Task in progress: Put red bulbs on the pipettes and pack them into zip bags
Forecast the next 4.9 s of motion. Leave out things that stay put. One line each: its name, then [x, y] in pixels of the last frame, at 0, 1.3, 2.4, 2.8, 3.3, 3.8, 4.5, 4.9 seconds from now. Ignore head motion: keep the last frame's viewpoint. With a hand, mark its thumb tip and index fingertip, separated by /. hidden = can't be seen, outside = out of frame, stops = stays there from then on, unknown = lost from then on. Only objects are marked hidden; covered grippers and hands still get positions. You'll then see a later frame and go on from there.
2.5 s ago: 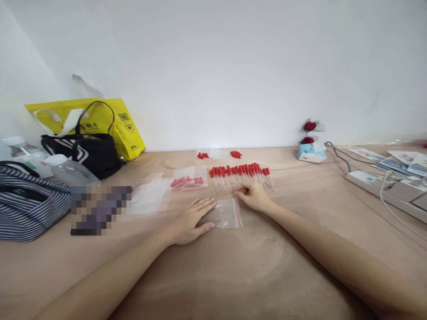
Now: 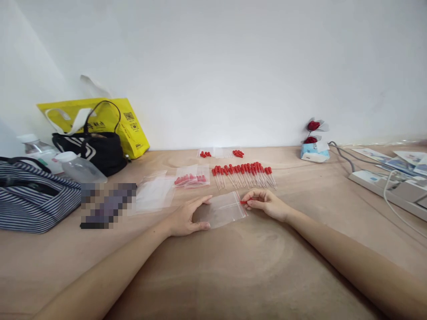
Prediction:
pipette with red bulb: [234, 205] [222, 214] stops
pipette with red bulb: hidden [227, 176] [259, 189] [254, 192] [234, 203] [220, 210] stops
pipette with red bulb: hidden hidden hidden hidden hidden hidden [224, 176] [240, 177]
right hand: [246, 204]/[246, 202] [227, 182]/[229, 183] [253, 193]/[261, 174] [252, 187]/[260, 183] [241, 199]/[240, 195] [239, 198]/[238, 200] [215, 173]/[218, 170] [235, 179]/[239, 163]

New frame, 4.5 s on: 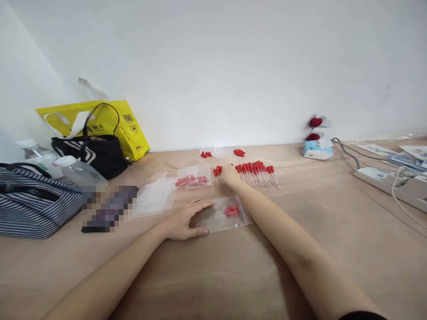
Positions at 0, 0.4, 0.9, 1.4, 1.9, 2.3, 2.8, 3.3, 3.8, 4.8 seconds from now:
pipette with red bulb: [225, 176] [242, 177] [259, 189] [234, 202] [224, 208] [221, 208] [221, 208] [221, 208] [221, 208] hidden
pipette with red bulb: hidden hidden hidden hidden hidden [227, 175] [233, 170] [260, 189] [252, 199] [225, 212]
right hand: [216, 174]/[219, 170] [237, 179]/[240, 163] [257, 186]/[263, 179] [241, 200]/[244, 196] [237, 203]/[234, 206] [226, 177]/[225, 175] [229, 177]/[229, 167] [260, 183]/[261, 187] [253, 192]/[255, 188] [240, 218]/[242, 211]

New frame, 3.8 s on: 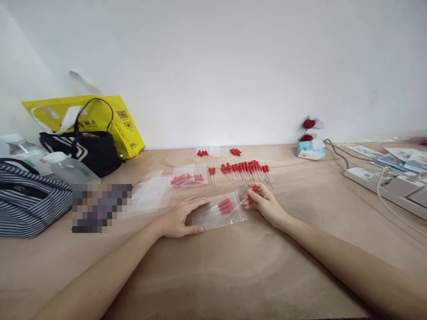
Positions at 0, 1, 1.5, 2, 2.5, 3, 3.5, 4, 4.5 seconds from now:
pipette with red bulb: [247, 197] [220, 210] [218, 211] [218, 211] [218, 211] [218, 211] hidden hidden hidden
pipette with red bulb: [215, 177] [215, 177] [215, 177] [224, 177] [245, 179] [252, 196] [238, 205] [220, 214] [219, 214]
pipette with red bulb: [211, 178] [211, 178] [211, 178] [221, 179] [221, 185] stops
right hand: [248, 190]/[250, 186] [235, 215]/[237, 209] [224, 179]/[224, 180] [222, 180]/[221, 177] [242, 178]/[241, 169] [250, 191]/[256, 183] [247, 198]/[247, 196] [235, 215]/[239, 213] [238, 200]/[237, 196]

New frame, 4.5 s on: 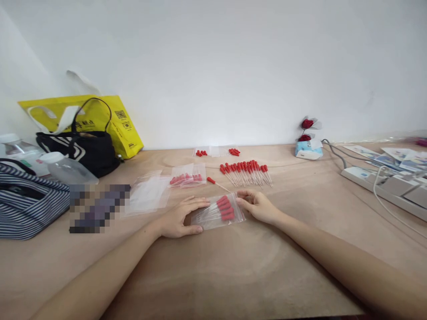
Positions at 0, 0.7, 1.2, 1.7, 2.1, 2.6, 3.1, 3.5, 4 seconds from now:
clear zip bag: [218, 212] [215, 218] [203, 196] [185, 171] [190, 173] stops
clear zip bag: hidden hidden hidden hidden hidden [149, 191] [153, 191] [204, 196] [219, 217]
pipette with red bulb: [218, 185] [218, 185] [218, 185] [218, 185] [218, 185] [218, 185] [221, 185] [229, 183] hidden
left hand: [202, 230]/[212, 205] [233, 209]/[231, 199] [203, 174]/[199, 173] [181, 165]/[172, 160] [196, 181]/[195, 175] [162, 194]/[152, 188] [146, 193]/[146, 196] [180, 209]/[190, 207] [220, 235]/[227, 210]
right hand: [237, 200]/[236, 196] [235, 211]/[233, 206] [236, 210]/[234, 206] [237, 209]/[235, 205] [237, 210]/[234, 206] [229, 197]/[228, 195] [224, 186]/[225, 185] [239, 190]/[232, 181] unknown

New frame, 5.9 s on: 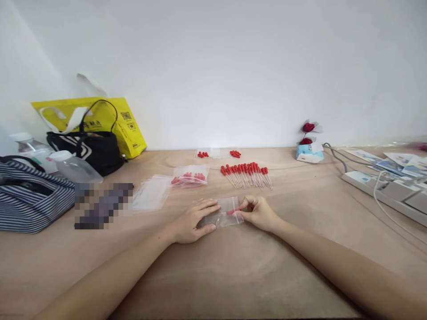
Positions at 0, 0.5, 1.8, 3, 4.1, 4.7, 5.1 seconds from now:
pipette with red bulb: hidden hidden [258, 192] [222, 209] [219, 210] stops
pipette with red bulb: hidden hidden hidden hidden [243, 174] [249, 191] [232, 200]
left hand: [214, 227]/[221, 208] [215, 229]/[220, 209] [210, 226]/[216, 207] [209, 231]/[215, 201] stops
right hand: [234, 214]/[242, 213] [238, 192]/[238, 195] [252, 194]/[264, 177] [236, 207]/[230, 209] [241, 178]/[243, 164] [248, 188]/[254, 182] [237, 198]/[240, 194]

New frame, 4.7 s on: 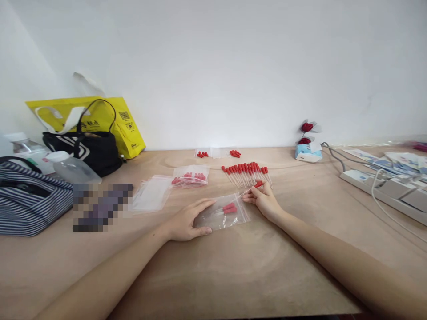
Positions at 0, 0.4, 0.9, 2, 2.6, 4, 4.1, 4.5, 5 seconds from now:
pipette with red bulb: [250, 190] [233, 199] [223, 204] hidden hidden hidden hidden hidden hidden
pipette with red bulb: hidden hidden hidden hidden [251, 191] [223, 206] [222, 207] [221, 208] hidden
right hand: [249, 187]/[255, 181] [238, 197]/[241, 193] [233, 196]/[234, 199] unknown

